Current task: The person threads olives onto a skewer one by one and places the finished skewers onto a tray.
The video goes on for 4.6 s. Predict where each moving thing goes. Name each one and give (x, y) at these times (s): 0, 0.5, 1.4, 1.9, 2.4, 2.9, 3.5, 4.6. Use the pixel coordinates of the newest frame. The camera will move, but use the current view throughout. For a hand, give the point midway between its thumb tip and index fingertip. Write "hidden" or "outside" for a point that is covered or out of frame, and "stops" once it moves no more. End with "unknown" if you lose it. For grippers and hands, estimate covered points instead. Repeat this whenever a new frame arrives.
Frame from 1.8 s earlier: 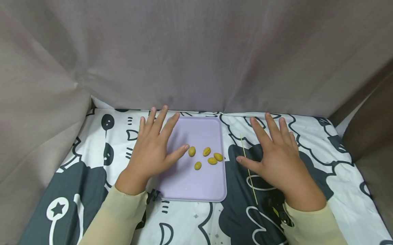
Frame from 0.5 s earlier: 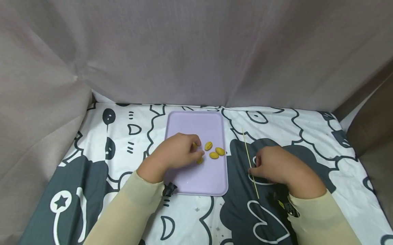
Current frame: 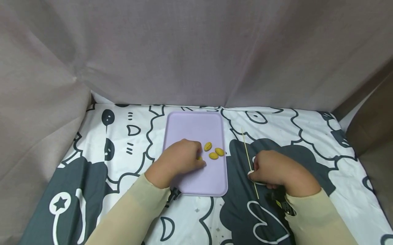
thin wooden skewer: (250, 165) (250, 165) (251, 159) (242, 137) (230, 128) (215, 139) stops
green olive: (200, 159) (200, 158) (203, 154) (212, 148) (202, 138) (185, 129) (172, 124) (171, 124)
left hand: (208, 160) (207, 161) (212, 154) (220, 149) (209, 138) (190, 128) (177, 122) (176, 123)
right hand: (261, 177) (259, 178) (268, 175) (268, 163) (256, 153) (243, 152) stops

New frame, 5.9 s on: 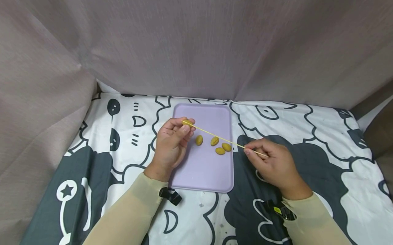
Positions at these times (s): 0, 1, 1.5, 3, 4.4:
thin wooden skewer: (225, 140) (223, 140) (222, 140) (215, 145) (212, 150)
green olive: (187, 124) (198, 129) (202, 132) (216, 145) (222, 152)
left hand: (195, 124) (204, 131) (208, 134) (224, 146) (229, 153)
right hand: (252, 151) (251, 150) (250, 151) (246, 155) (241, 158)

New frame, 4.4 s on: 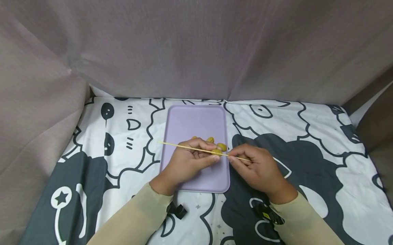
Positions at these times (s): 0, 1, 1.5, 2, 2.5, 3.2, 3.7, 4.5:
thin wooden skewer: (206, 151) (203, 153) (204, 152) (205, 143) (211, 132) stops
green olive: (217, 152) (221, 155) (220, 154) (218, 148) (226, 142) stops
right hand: (235, 158) (234, 160) (233, 158) (233, 154) (241, 147) (240, 147) unknown

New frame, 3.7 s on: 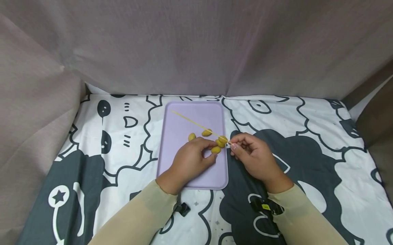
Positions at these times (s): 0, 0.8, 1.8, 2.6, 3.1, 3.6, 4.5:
green olive: (216, 150) (216, 149) (188, 128) (171, 117) (162, 111) (161, 110) (167, 113)
left hand: (223, 149) (223, 151) (196, 127) (177, 113) (167, 108) (165, 108) (174, 112)

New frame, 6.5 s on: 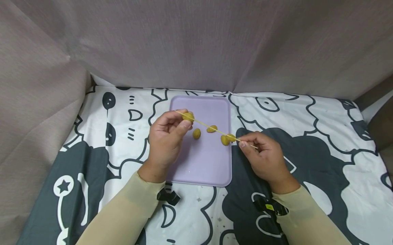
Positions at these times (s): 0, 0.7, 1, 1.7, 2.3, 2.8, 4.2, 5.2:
thin wooden skewer: (216, 130) (217, 130) (217, 130) (214, 131) (213, 133) (213, 134) (209, 138) (226, 111)
green olive: (231, 137) (231, 137) (233, 137) (232, 138) (231, 139) (230, 140) (228, 142) (243, 129)
green olive: (189, 117) (193, 120) (195, 121) (202, 126) (207, 129) (211, 133) (217, 138) (235, 119)
left hand: (193, 119) (199, 122) (202, 123) (208, 127) (213, 131) (216, 134) (222, 139) (230, 135)
right hand: (246, 142) (247, 142) (249, 141) (249, 143) (247, 144) (246, 144) (244, 145) (256, 134)

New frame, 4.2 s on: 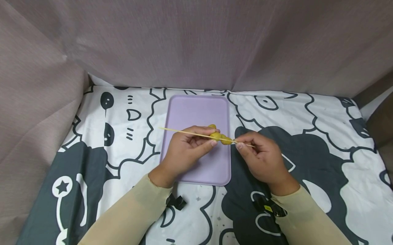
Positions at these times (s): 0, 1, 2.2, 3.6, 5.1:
thin wooden skewer: (208, 137) (225, 110) (223, 113) (217, 122) (215, 125)
green olive: (227, 141) (241, 128) (240, 128) (235, 132) (231, 135)
green olive: (216, 137) (234, 118) (232, 119) (226, 126) (222, 128)
green olive: (224, 140) (224, 140) (224, 139) (171, 107) (174, 105)
left hand: (221, 138) (229, 134) (232, 141) (179, 105) (178, 105)
right hand: (242, 144) (255, 133) (254, 133) (250, 137) (247, 139)

